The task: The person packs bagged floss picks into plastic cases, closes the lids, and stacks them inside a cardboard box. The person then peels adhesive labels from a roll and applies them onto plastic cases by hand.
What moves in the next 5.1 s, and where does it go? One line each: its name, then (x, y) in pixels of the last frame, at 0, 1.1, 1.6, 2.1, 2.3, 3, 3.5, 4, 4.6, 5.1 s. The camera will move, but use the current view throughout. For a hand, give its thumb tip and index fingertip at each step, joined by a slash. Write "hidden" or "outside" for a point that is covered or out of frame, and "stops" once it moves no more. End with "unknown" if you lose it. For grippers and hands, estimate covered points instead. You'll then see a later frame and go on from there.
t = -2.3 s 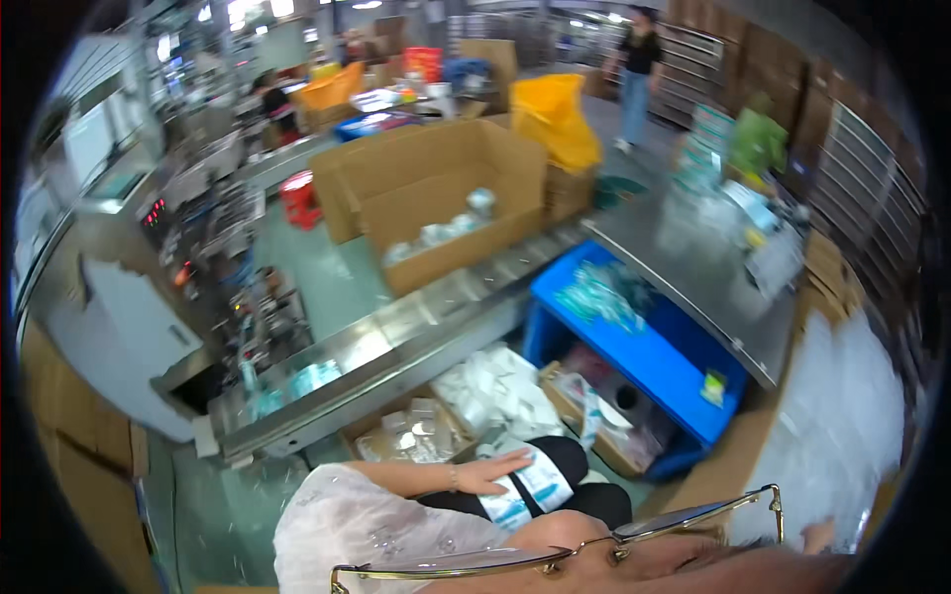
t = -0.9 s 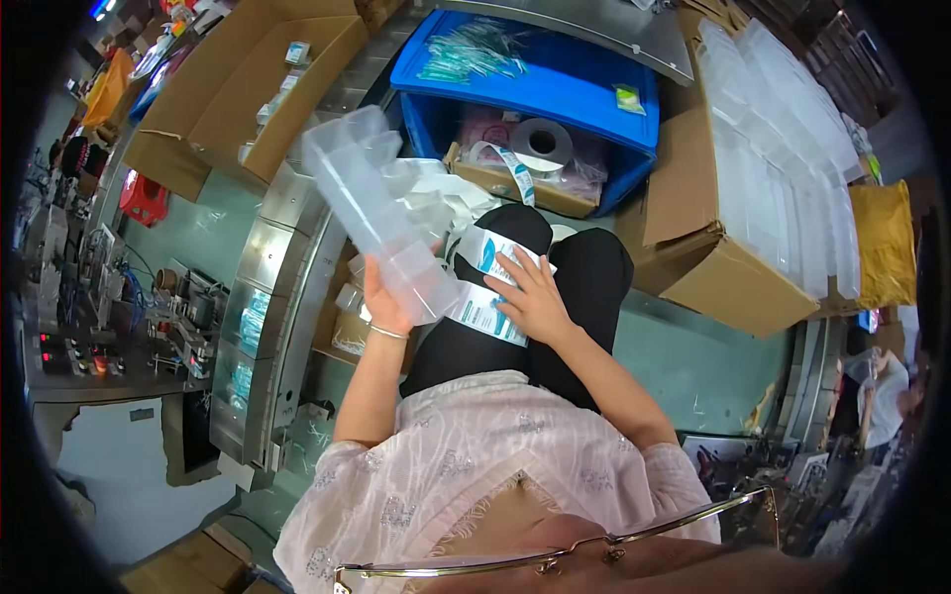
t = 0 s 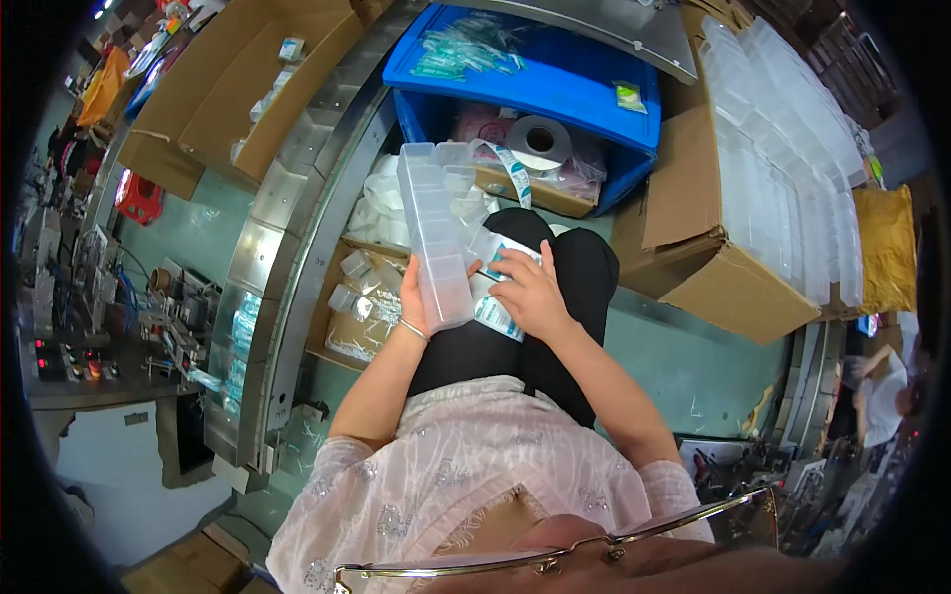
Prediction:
row of clear plastic cases: (435, 238) (506, 208) (503, 207) (493, 202) (474, 202) (446, 182) (458, 193) (426, 190) (434, 206) (437, 211)
white and teal adhesive label: (498, 316) (525, 299) (519, 297) (509, 289) (490, 284) (474, 262) (466, 250) hidden hidden hidden
white and teal adhesive label: (510, 254) hidden hidden hidden hidden (513, 271) (532, 276) (523, 295) (484, 297) (484, 301)
left hand: (412, 254)/(456, 246) (490, 237)/(497, 238) (486, 239)/(496, 238) (475, 238)/(482, 232) (454, 229)/(469, 224) (412, 216)/(442, 205) (443, 209)/(479, 204) (440, 215)/(479, 191) (453, 233)/(489, 214) (452, 235)/(494, 220)
right hand: (503, 303)/(496, 297) (515, 296)/(542, 280) (508, 299)/(535, 281) (513, 300)/(534, 282) (501, 337)/(512, 311) (515, 254)/(496, 241) (573, 297)/(575, 291) (545, 270)/(555, 258) (493, 291)/(505, 274) (479, 298)/(497, 278)

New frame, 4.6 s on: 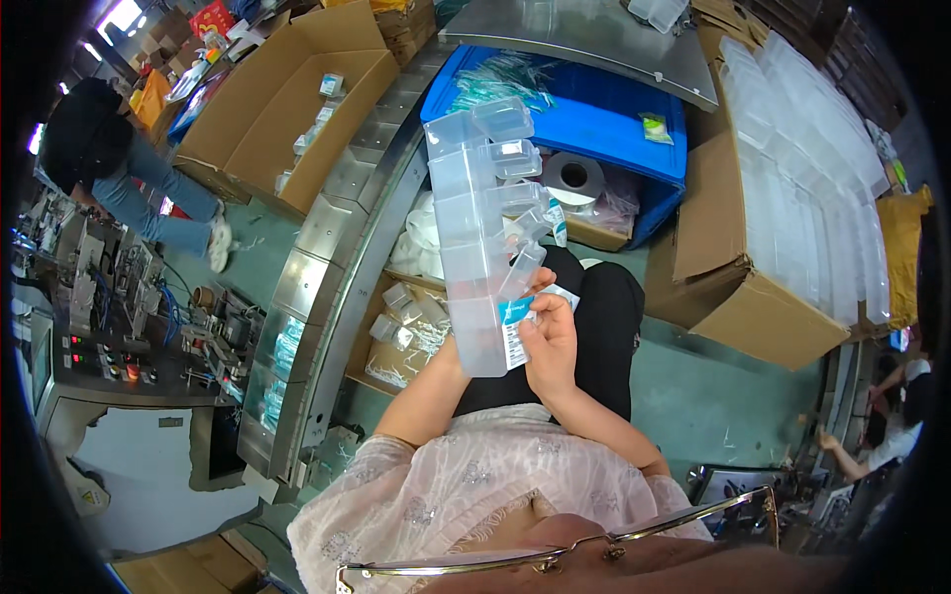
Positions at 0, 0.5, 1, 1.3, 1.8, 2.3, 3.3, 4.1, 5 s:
row of clear plastic cases: (471, 245) (474, 250) (443, 233) (471, 247) (411, 247) (465, 279) (547, 251) (546, 248) (496, 242)
white and teal adhesive label: hidden hidden hidden hidden (527, 336) (528, 346) (553, 319) (552, 317) (493, 286)
left hand: (488, 270)/(522, 252) (487, 272)/(527, 258) (467, 265)/(492, 230) (456, 266)/(479, 251) (394, 273)/(433, 253) (443, 289)/(480, 279) (520, 261)/(536, 268) (520, 270)/(531, 260) (472, 251)/(514, 247)
right hand: (524, 325)/(536, 309) (511, 331)/(529, 312) (496, 368)/(528, 296) (520, 360)/(542, 313) (554, 336)/(539, 320) (537, 335)/(527, 329) (551, 315)/(574, 300) (542, 318)/(567, 301) (559, 295)/(559, 287)

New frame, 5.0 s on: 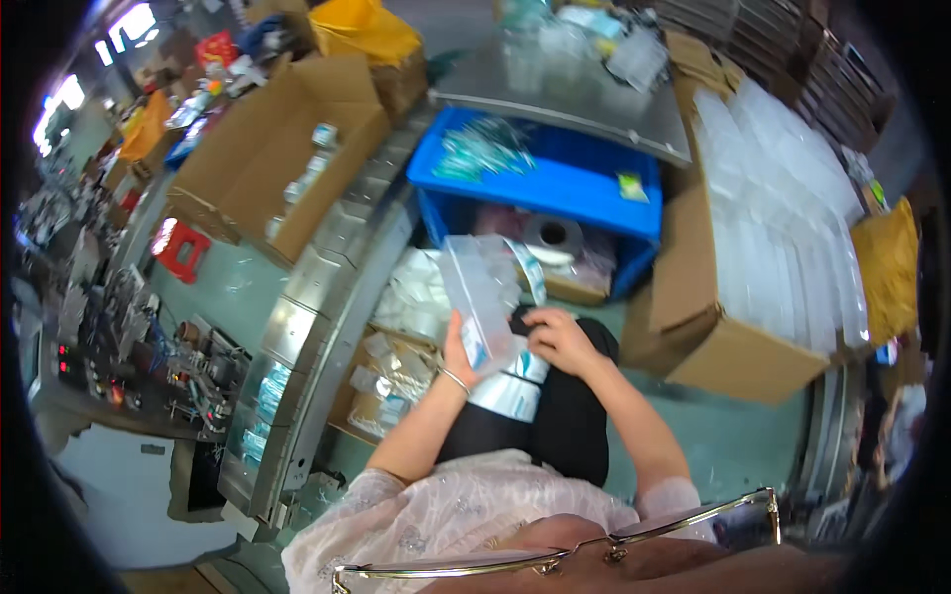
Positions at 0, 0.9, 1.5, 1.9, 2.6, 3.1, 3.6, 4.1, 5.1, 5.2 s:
row of clear plastic cases: (477, 301) (455, 323) (465, 326) (446, 318) (318, 287) (453, 334) (447, 337) (529, 321) (510, 323) (486, 313)
white and teal adhesive label: hidden (504, 389) (502, 388) (478, 369) hidden hidden hidden hidden hidden hidden
white and teal adhesive label: hidden hidden hidden hidden hidden (514, 392) (563, 423) (548, 372) (517, 367) (497, 355)
left hand: (453, 310)/(494, 306) (481, 334)/(501, 308) (484, 332)/(523, 327) (466, 329)/(504, 311) (306, 315)/(331, 283) (434, 341)/(465, 329) (430, 341)/(462, 332) (501, 318)/(518, 317) (479, 329)/(487, 318) (458, 316)/(478, 308)
right hand: (538, 351)/(537, 344) (510, 372)/(520, 363) (498, 380)/(515, 366) (470, 428)/(494, 371) (468, 428)/(488, 368) (524, 381)/(513, 374) (582, 426)/(583, 419) (554, 363)/(570, 353) (553, 378)/(563, 364) (566, 377)/(571, 361)

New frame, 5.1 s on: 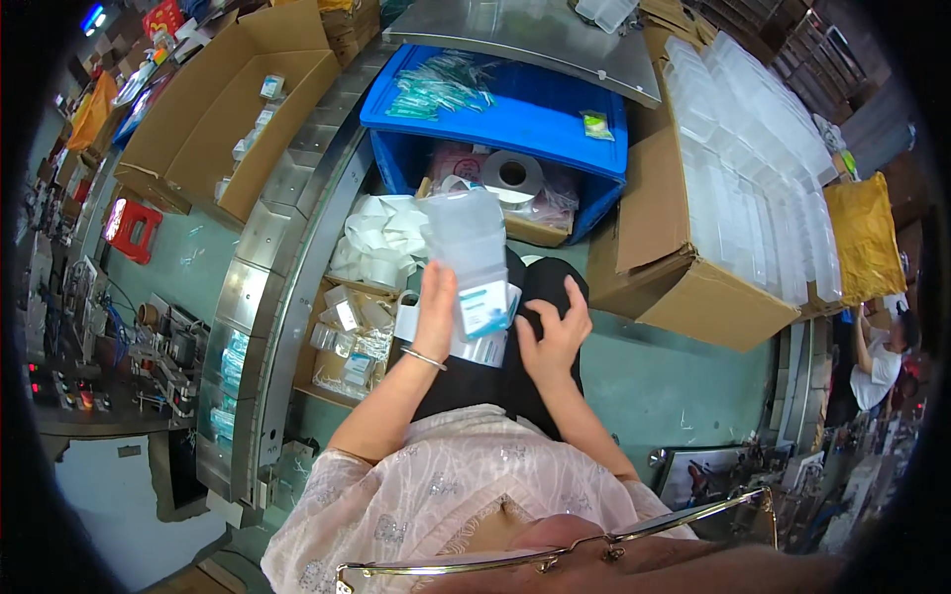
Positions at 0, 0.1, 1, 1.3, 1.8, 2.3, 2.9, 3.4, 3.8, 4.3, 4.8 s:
row of clear plastic cases: (474, 263) (449, 253) (438, 252) (428, 255) (428, 291) (432, 295) (436, 285) (298, 253) (416, 295) (419, 297) (486, 283)
white and teal adhesive label: (484, 309) (462, 298) (436, 286) hidden hidden hidden hidden hidden hidden hidden hidden
white and teal adhesive label: hidden hidden (501, 300) (567, 327) (476, 338) (473, 335) hidden hidden hidden hidden hidden
white and teal adhesive label: hidden hidden hidden hidden hidden hidden hidden hidden (477, 341) (496, 371) (507, 322)
left hand: (441, 269)/(450, 259) (418, 257)/(439, 248) (411, 254)/(451, 245) (402, 253)/(448, 243) (452, 279)/(487, 267) (428, 271)/(475, 251) (402, 283)/(439, 252) (270, 272)/(288, 247) (384, 294)/(416, 275) (394, 299)/(427, 285) (455, 263)/(462, 258)
right hand: (523, 320)/(533, 305) (536, 319)/(541, 302) (534, 306)/(535, 302) (587, 316)/(593, 302) (479, 322)/(491, 308) (471, 328)/(484, 307) (447, 373)/(485, 302) (424, 384)/(417, 317) (492, 330)/(476, 320) (525, 380)/(526, 375) (529, 306)/(538, 296)

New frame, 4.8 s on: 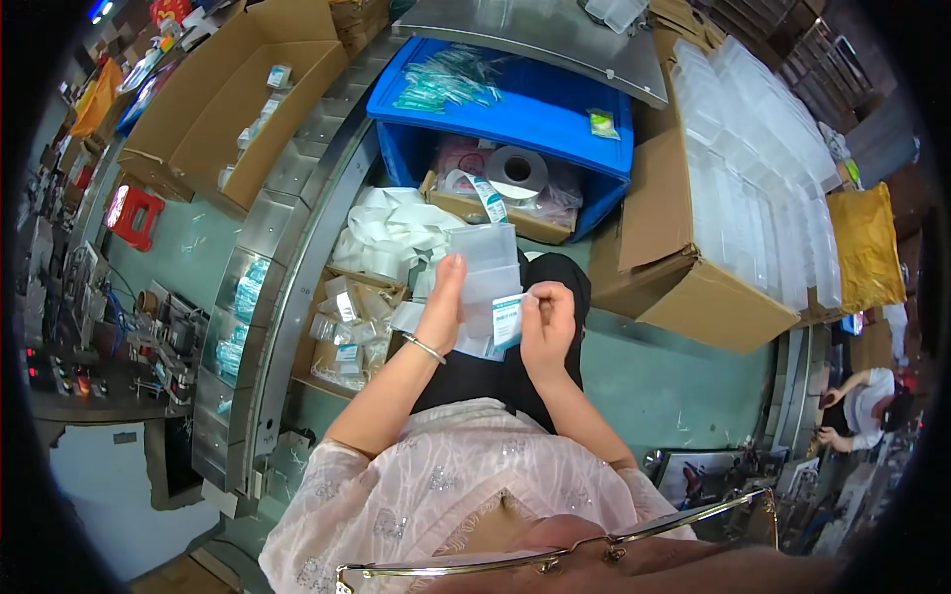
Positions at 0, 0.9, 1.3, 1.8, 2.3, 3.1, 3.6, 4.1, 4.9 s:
row of clear plastic cases: (487, 279) (494, 284) (470, 281) (435, 261) (435, 265) (424, 308) (411, 306) (455, 300) (435, 299)
white and teal adhesive label: (508, 319) (503, 315) (476, 307) (427, 280) (429, 283) hidden hidden (461, 329) hidden
white and teal adhesive label: hidden hidden hidden (494, 300) (551, 320) (464, 328) (440, 315) hidden hidden
left hand: (458, 259)/(464, 254) (469, 270)/(471, 265) (438, 269)/(443, 259) (404, 249)/(445, 244) (403, 252)/(442, 248) (439, 272)/(479, 262) (420, 272)/(454, 248) (408, 270)/(427, 250) (400, 287)/(429, 273)
right hand: (530, 304)/(540, 294) (491, 315)/(519, 296) (522, 317)/(533, 301) (502, 288)/(490, 275) (572, 319)/(573, 316) (464, 316)/(481, 299) (451, 339)/(468, 303) (470, 345)/(491, 295) (492, 327)/(479, 316)

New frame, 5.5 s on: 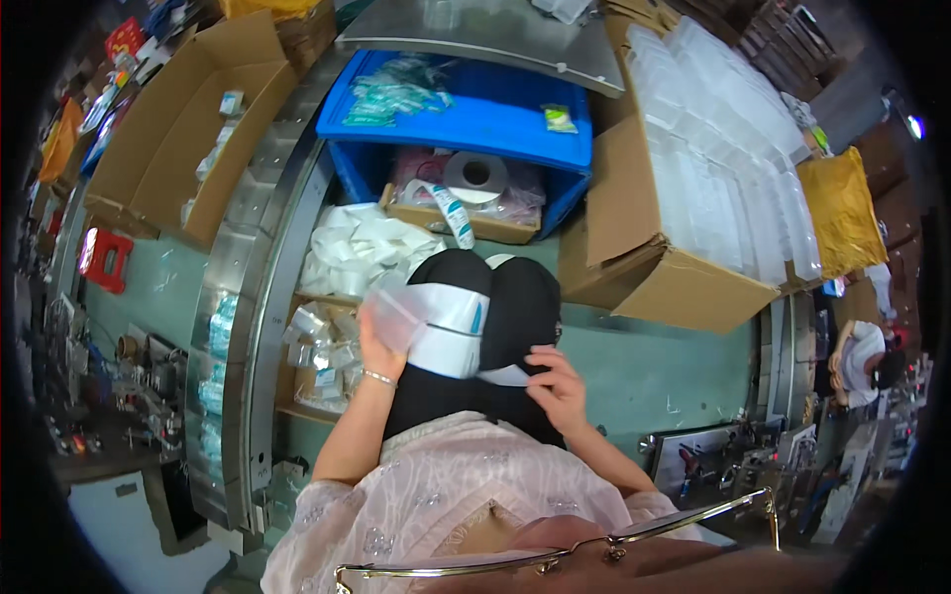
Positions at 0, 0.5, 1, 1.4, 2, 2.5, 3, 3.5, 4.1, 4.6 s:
row of clear plastic cases: (394, 313) (459, 311) (464, 310) (460, 305) (440, 295) (406, 287) (414, 291) (394, 344) (396, 345) (392, 357)
white and teal adhesive label: (505, 376) (475, 327) (471, 328) (465, 326) (437, 299) (394, 293) (408, 298) hidden hidden hidden
white and teal adhesive label: hidden hidden hidden hidden hidden (463, 313) (529, 321) (431, 337) (428, 340) hidden
left hand: (366, 306)/(384, 288) (419, 285)/(434, 274) (429, 289)/(435, 275) (423, 291)/(427, 275) (388, 266)/(413, 255) (368, 272)/(401, 258) (372, 267)/(398, 254) (350, 301)/(411, 268) (351, 299)/(418, 269) (329, 308)/(391, 273)
right hand: (527, 385)/(528, 381) (470, 319)/(491, 301) (461, 327)/(486, 305) (460, 332)/(479, 308) (480, 363)/(476, 356) (467, 301)/(459, 293) (556, 328)/(561, 322) (436, 327)/(446, 311) (425, 342)/(440, 318) (406, 387)/(408, 325)

